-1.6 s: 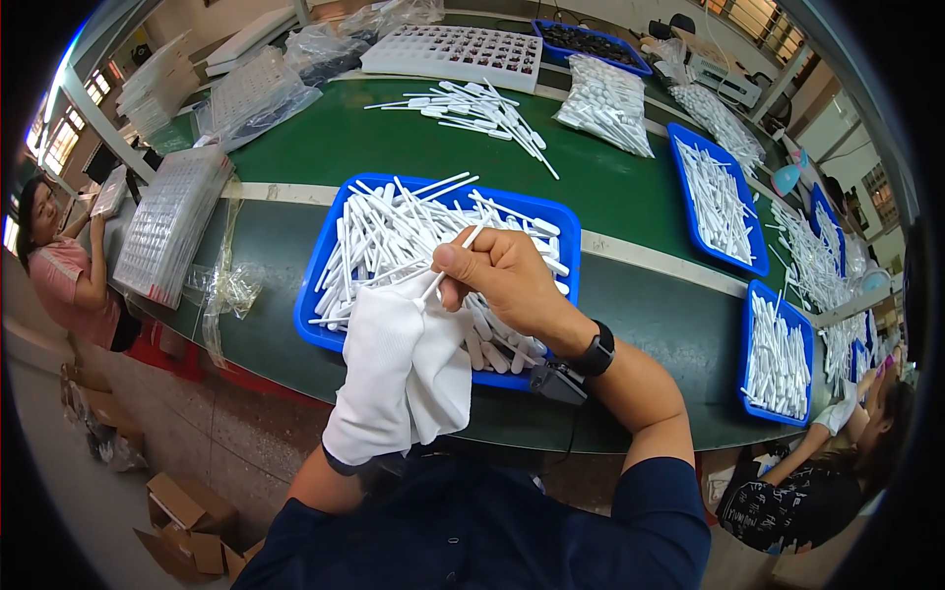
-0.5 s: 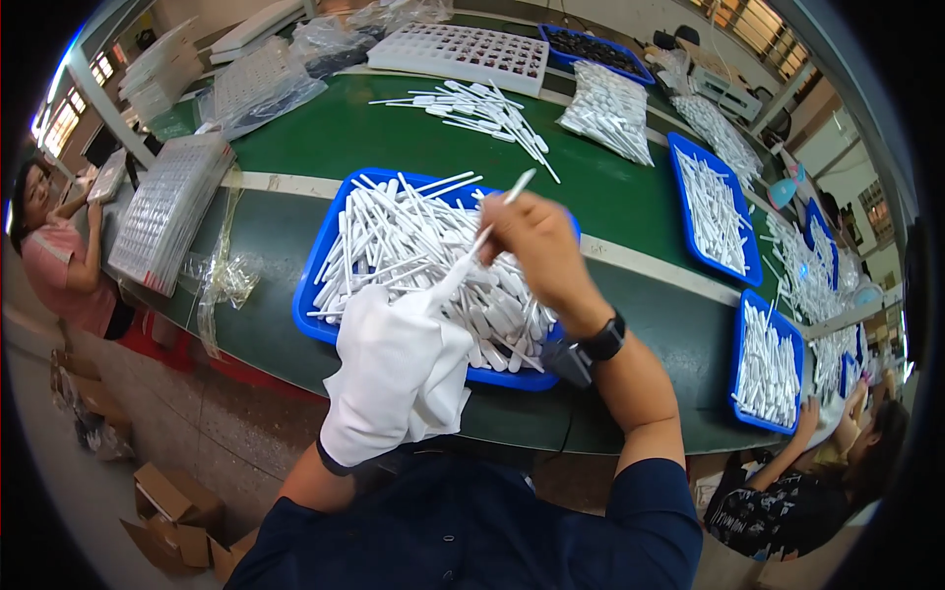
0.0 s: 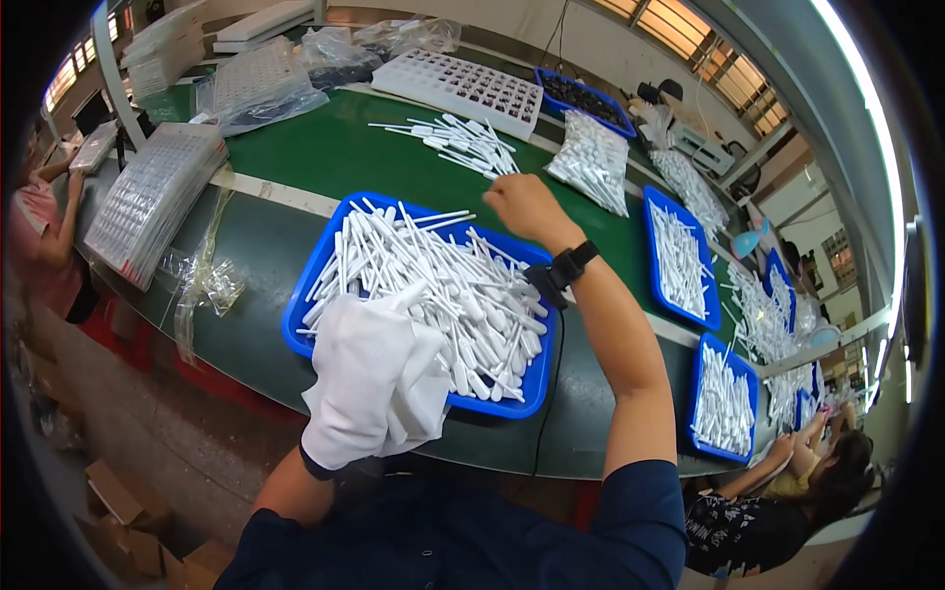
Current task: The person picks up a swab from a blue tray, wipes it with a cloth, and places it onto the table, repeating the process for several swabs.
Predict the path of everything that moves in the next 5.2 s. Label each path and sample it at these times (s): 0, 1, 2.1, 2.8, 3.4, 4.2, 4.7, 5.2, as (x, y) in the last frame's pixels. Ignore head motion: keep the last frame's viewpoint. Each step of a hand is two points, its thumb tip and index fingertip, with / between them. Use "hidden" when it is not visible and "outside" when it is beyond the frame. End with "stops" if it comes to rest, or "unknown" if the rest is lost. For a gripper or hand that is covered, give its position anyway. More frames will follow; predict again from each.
white wiping cloth: (376, 378) (382, 372) (371, 396) (339, 365) (403, 406) (402, 393) stops
white swab: hidden (385, 304) (336, 324) (364, 366) (459, 309) (468, 296) (446, 309) (445, 316)
left hand: (425, 345)/(431, 341) (420, 327)/(409, 280) (359, 305)/(383, 280) (317, 280)/(368, 256) (463, 347)/(470, 352) (449, 347)/(461, 337) (426, 352)/(454, 313) (425, 353)/(450, 308)
right hand: (483, 198)/(496, 201) (428, 316)/(433, 303) (394, 381)/(391, 359) (386, 405)/(387, 375) (454, 297)/(442, 305) (478, 264)/(465, 286) (453, 287)/(440, 303) (447, 296)/(436, 307)

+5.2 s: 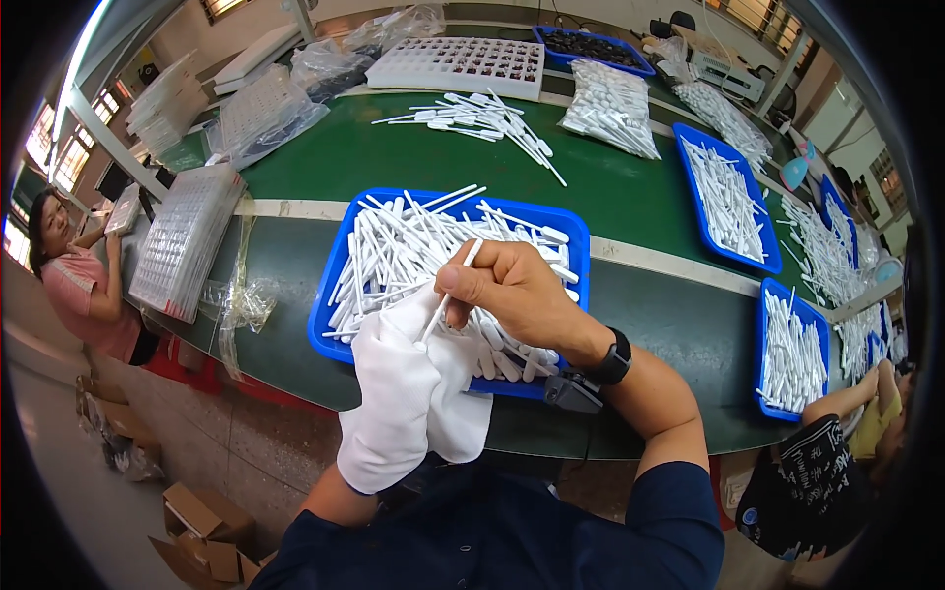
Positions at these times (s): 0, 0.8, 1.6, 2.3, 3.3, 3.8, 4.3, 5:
white wiping cloth: (411, 386) (363, 390) (364, 375) (377, 380) (428, 420) (374, 348) (364, 328) (400, 373)
white swab: (449, 298) (440, 274) hidden hidden hidden hidden hidden hidden
white swab: hidden hidden hidden (460, 336) (449, 347) (348, 310) (399, 327) (440, 319)
left hand: (433, 340)/(455, 289) (377, 329)/(381, 306) (375, 328)/(373, 316) (420, 335)/(419, 309) (486, 375)/(491, 345) (410, 313)/(419, 275) (385, 283)/(387, 247) (420, 326)/(413, 314)
right hand: (445, 277)/(440, 290) (468, 293)/(457, 279) (528, 105)/(536, 107) (492, 299)/(503, 305) (467, 377)/(495, 363) (428, 359)/(427, 338) (432, 358)/(436, 342) (437, 319)/(438, 306)

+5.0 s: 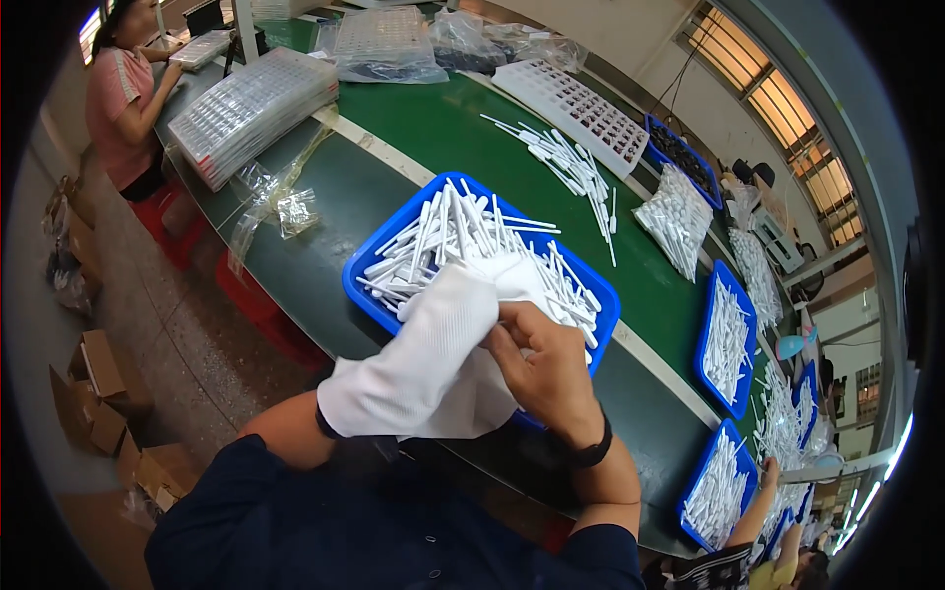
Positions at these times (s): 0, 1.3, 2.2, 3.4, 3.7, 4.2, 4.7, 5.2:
white wiping cloth: (436, 354) (434, 365) (430, 360) (434, 364) (427, 352) (422, 349) (425, 355) (442, 374)
white swab: (496, 324) (494, 296) (519, 228) hidden hidden hidden hidden hidden
white swab: hidden hidden hidden (604, 144) (500, 278) (432, 269) (434, 265) (563, 301)
left hand: (478, 322)/(475, 308) (464, 316)/(474, 285) (480, 333)/(477, 317) (486, 347)/(485, 342) (478, 322)/(490, 307) (487, 323)/(506, 256) (486, 323)/(494, 307) (522, 344)/(520, 356)
right hand: (494, 324)/(495, 312) (527, 279)/(514, 294) (531, 223)/(538, 224) (598, 147)/(608, 144) (525, 274)/(525, 275) (501, 332)/(494, 338) (487, 332)/(482, 330) (552, 292)/(533, 300)

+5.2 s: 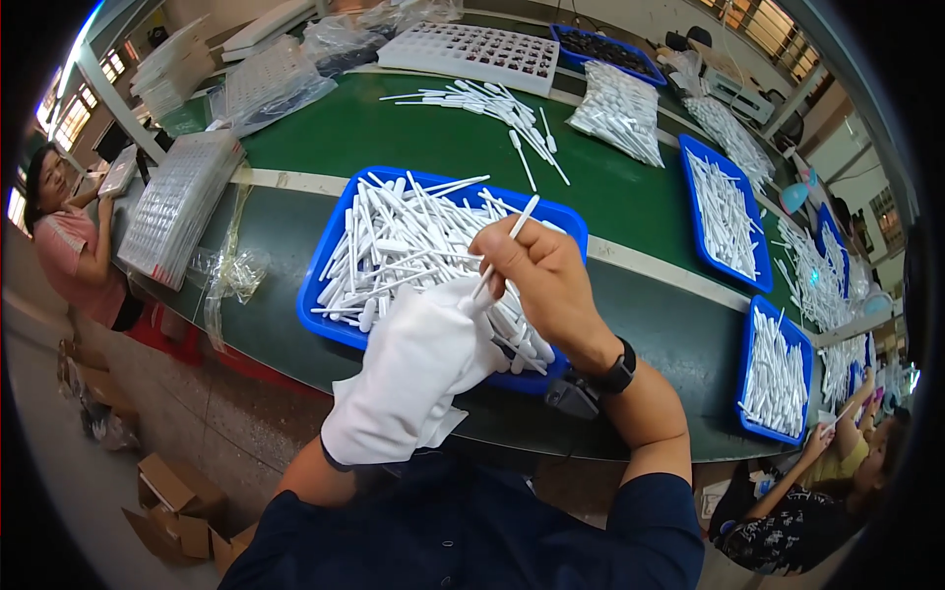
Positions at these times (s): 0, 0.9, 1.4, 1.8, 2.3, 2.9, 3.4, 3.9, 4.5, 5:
white wiping cloth: (413, 372) (407, 362) (399, 368) (373, 362) (365, 342) (366, 352) (365, 344) (361, 327) (384, 364) (410, 360)
white swab: (502, 251) (470, 271) (468, 270) (455, 280) hidden hidden hidden hidden hidden hidden
white swab: (546, 131) (546, 131) (546, 131) (546, 131) (557, 129) (571, 126) (453, 172) (403, 326) (410, 264) (471, 256)
left hand: (481, 311)/(486, 324) (482, 319)/(483, 280) (463, 322)/(447, 308) (423, 318)/(404, 298) (423, 296)/(403, 307) (424, 316)/(402, 270) (387, 267)/(401, 249) (367, 241)/(390, 223) (458, 332)/(449, 297) (445, 278)/(444, 237)
right hand: (480, 248)/(468, 263) (454, 266)/(453, 284) (452, 277)/(445, 287) (441, 272)/(437, 285) (544, 129)/(559, 131) (583, 145)/(576, 153) (492, 231)/(476, 242) (416, 343)/(410, 337) (439, 318)/(433, 286) (469, 224)/(455, 253)

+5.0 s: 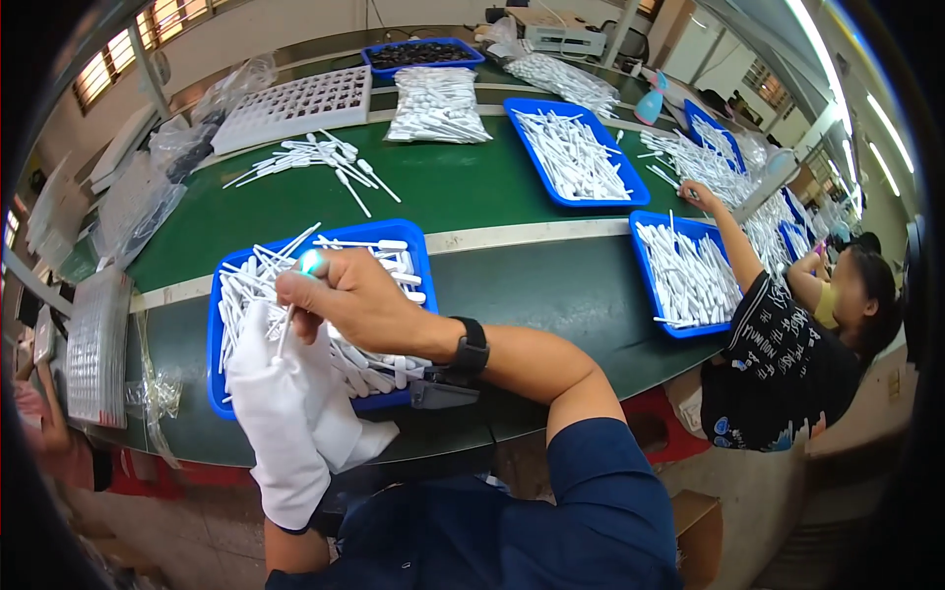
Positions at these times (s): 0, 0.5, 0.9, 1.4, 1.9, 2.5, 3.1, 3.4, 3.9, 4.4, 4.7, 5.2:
white wiping cloth: (295, 413) (288, 420) (284, 425) (283, 409) (294, 406) (221, 405) (264, 404) (291, 420) (303, 396) (301, 417) (302, 411) (298, 409)
white swab: (292, 307) (310, 304) (324, 298) hidden hidden hidden hidden hidden hidden hidden hidden hidden
white swab: hidden hidden hidden hidden hidden (212, 372) (205, 338) (227, 328) (268, 308) (315, 287) (315, 292) (305, 298)
left hand: (292, 332)/(280, 298) (281, 369)/(258, 344) (278, 370)/(272, 352) (271, 355)/(274, 334) (253, 352)/(265, 337) (177, 338)/(187, 329) (279, 332)/(279, 321) (269, 322)/(276, 313) (307, 332)/(300, 311) (300, 345)/(326, 327) (299, 350)/(305, 324) (297, 339)/(295, 313)
right hand: (282, 281)/(288, 309) (306, 270)/(310, 298) (311, 257)/(315, 288) (363, 166)/(373, 166) (370, 154)/(371, 147) (259, 384)/(261, 378) (265, 381)/(269, 365) (267, 323)/(291, 328) (293, 254)/(305, 275) (307, 253)/(314, 276) (308, 255)/(314, 276) (302, 268)/(307, 291)

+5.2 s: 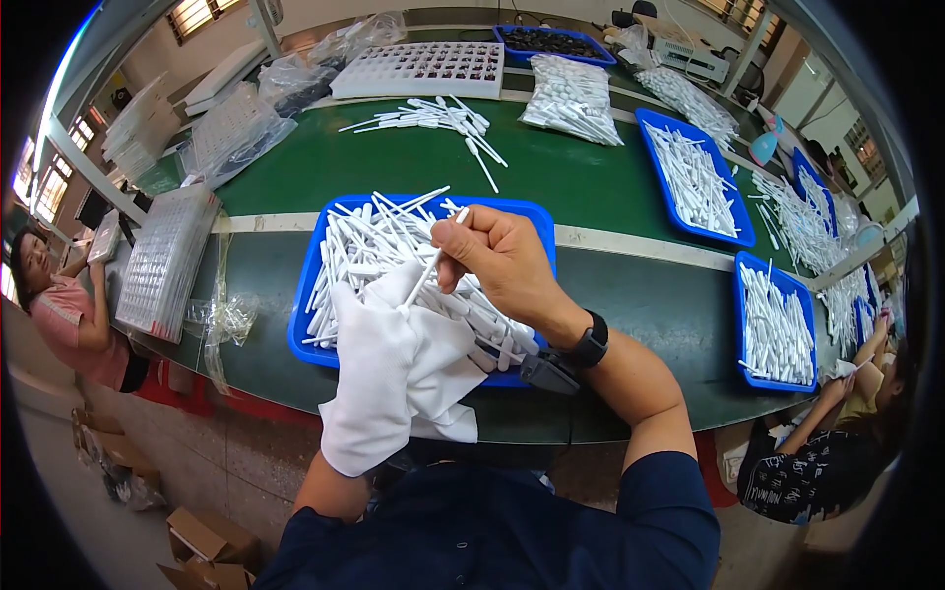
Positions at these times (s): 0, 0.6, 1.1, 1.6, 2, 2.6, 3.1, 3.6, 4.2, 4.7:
white wiping cloth: (396, 369) (371, 385) (362, 375) (356, 375) (355, 373) (332, 366) (339, 354) (386, 381) (370, 382) (353, 387)
white swab: (434, 260) (401, 214) hidden hidden hidden hidden hidden hidden hidden hidden
white swab: hidden hidden (485, 143) (419, 196) (336, 297) (385, 343) (391, 341) (434, 285) (437, 276) (426, 274)
left hand: (415, 299)/(416, 272) (392, 328)/(382, 338) (390, 321)/(373, 325) (361, 288)/(378, 315) (332, 278)/(352, 265) (319, 278)/(354, 250) (385, 288)/(387, 280) (445, 327)/(448, 325) (399, 314)/(386, 297) (385, 314)/(395, 321)
right hand: (441, 228)/(437, 252) (400, 164)/(406, 190) (479, 146)/(492, 139) (450, 185)/(450, 183) (399, 338)/(408, 330) (403, 361)/(404, 361) (405, 365)/(406, 355) (415, 267)/(418, 288) (435, 241)/(430, 268) (444, 229)/(441, 252)

